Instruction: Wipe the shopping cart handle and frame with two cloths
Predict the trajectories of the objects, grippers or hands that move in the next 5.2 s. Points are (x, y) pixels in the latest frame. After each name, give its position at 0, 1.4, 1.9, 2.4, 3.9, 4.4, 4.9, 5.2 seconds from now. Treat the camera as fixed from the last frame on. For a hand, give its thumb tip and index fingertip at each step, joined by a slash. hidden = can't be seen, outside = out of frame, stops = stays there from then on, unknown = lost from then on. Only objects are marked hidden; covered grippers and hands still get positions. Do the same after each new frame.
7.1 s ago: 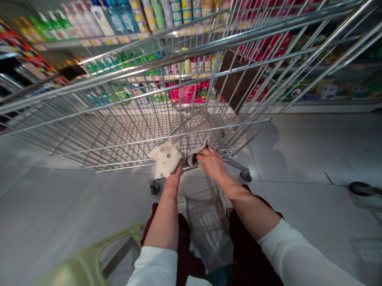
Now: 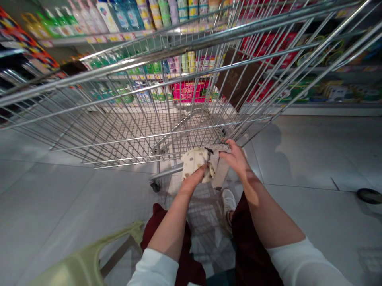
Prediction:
cream polka-dot cloth: (195, 162) (194, 183) (194, 183) (200, 187) (168, 143) (172, 146) (172, 146) (172, 152)
grey cloth: (220, 164) (205, 193) (204, 193) (216, 185) (222, 156) (222, 158) (219, 162) (218, 160)
right hand: (221, 151)/(223, 143) (198, 181)/(203, 182) (199, 180)/(203, 181) (201, 175)/(199, 172) (233, 134)/(233, 133) (234, 137)/(233, 137) (225, 141)/(227, 142) (224, 140)/(226, 141)

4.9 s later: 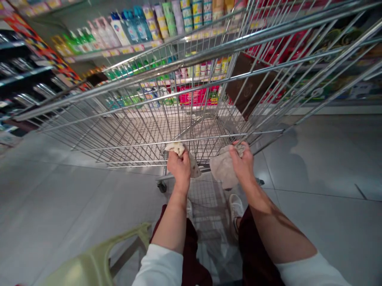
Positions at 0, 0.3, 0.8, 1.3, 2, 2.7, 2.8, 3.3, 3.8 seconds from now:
cream polka-dot cloth: (178, 150) (178, 157) (192, 150) (195, 149) (198, 151) (199, 153) (204, 149) (203, 155) (213, 178)
grey cloth: (225, 167) (223, 165) (223, 166) (223, 166) (224, 167) (222, 167) (225, 167) (225, 167) (244, 173)
left hand: (182, 150)/(181, 155) (183, 158)/(178, 161) (191, 160)/(190, 149) (199, 159)/(197, 153) (203, 162)/(203, 155) (203, 166)/(207, 158) (208, 165)/(212, 153) (206, 168)/(212, 157) (213, 170)/(213, 167)
right hand: (231, 146)/(233, 146) (229, 145)/(232, 145) (228, 146)/(231, 146) (227, 146)/(230, 146) (226, 146)/(230, 147) (226, 147)/(230, 147) (226, 147)/(230, 147) (226, 147)/(229, 147) (232, 160)/(233, 157)

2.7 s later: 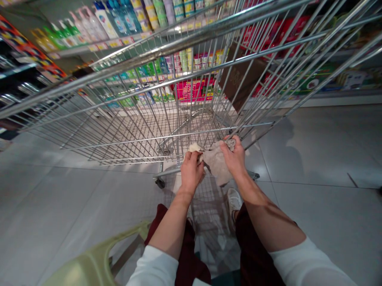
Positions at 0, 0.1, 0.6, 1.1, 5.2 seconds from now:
cream polka-dot cloth: (194, 149) (199, 145) (198, 151) (208, 174) hidden
grey cloth: (217, 163) (221, 162) (221, 162) (239, 167) (220, 175)
left hand: (199, 162)/(202, 154) (203, 161)/(207, 149) (202, 164)/(208, 152) (209, 166)/(208, 163) (218, 180)/(217, 170)
right hand: (221, 142)/(225, 142) (221, 142)/(225, 142) (221, 142)/(224, 142) (227, 155)/(228, 152) (207, 169)/(209, 165)

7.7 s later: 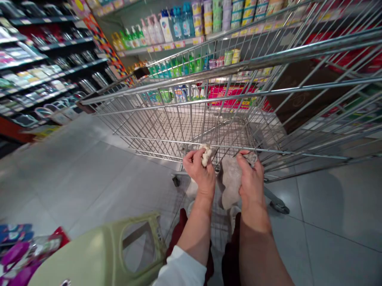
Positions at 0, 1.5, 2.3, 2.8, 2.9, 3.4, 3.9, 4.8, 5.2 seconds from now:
cream polka-dot cloth: (204, 156) (191, 155) (208, 158) (211, 158) (211, 158) (203, 158) (186, 159) (198, 155) (193, 157)
grey cloth: (232, 179) (230, 179) (243, 179) (244, 170) (238, 170) (230, 167) (224, 165) stops
left hand: (205, 154)/(203, 149) (193, 155)/(188, 151) (210, 161)/(209, 156) (213, 164)/(213, 158) (213, 164)/(213, 159) (203, 161)/(200, 158) (179, 155)/(175, 157) (210, 164)/(206, 163) (194, 156)/(189, 162)
right hand: (238, 154)/(240, 153) (239, 155)/(240, 154) (255, 155)/(260, 155) (263, 157)/(269, 158) (256, 156)/(260, 156) (233, 160)/(236, 156) (233, 163)/(229, 158) (230, 163)/(225, 159) (231, 163)/(226, 159)

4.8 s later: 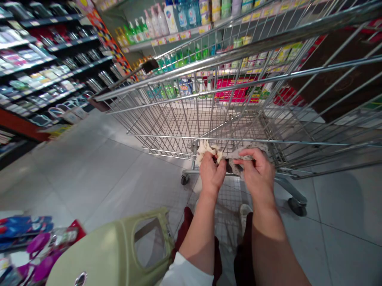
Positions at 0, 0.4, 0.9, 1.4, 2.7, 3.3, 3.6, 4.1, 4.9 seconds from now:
cream polka-dot cloth: (209, 151) (205, 153) (174, 158) (187, 152) (184, 150) (186, 155) (190, 156) (185, 157) (177, 156)
grey cloth: (238, 160) (238, 159) (233, 162) (236, 161) (235, 161) (239, 164) (249, 164) stops
left hand: (221, 161)/(217, 160) (206, 153)/(201, 158) (164, 155)/(162, 162) (208, 153)/(204, 155) (190, 146)/(185, 150) (198, 154)/(194, 156) (203, 156)/(199, 159) (199, 157)/(195, 157) (189, 157)/(186, 157)
right hand: (245, 160)/(239, 156) (246, 159)/(240, 156) (247, 160)/(241, 156) (246, 160)/(241, 157) (247, 160)/(241, 157) (253, 158)/(249, 154) (264, 156)/(263, 150) stops

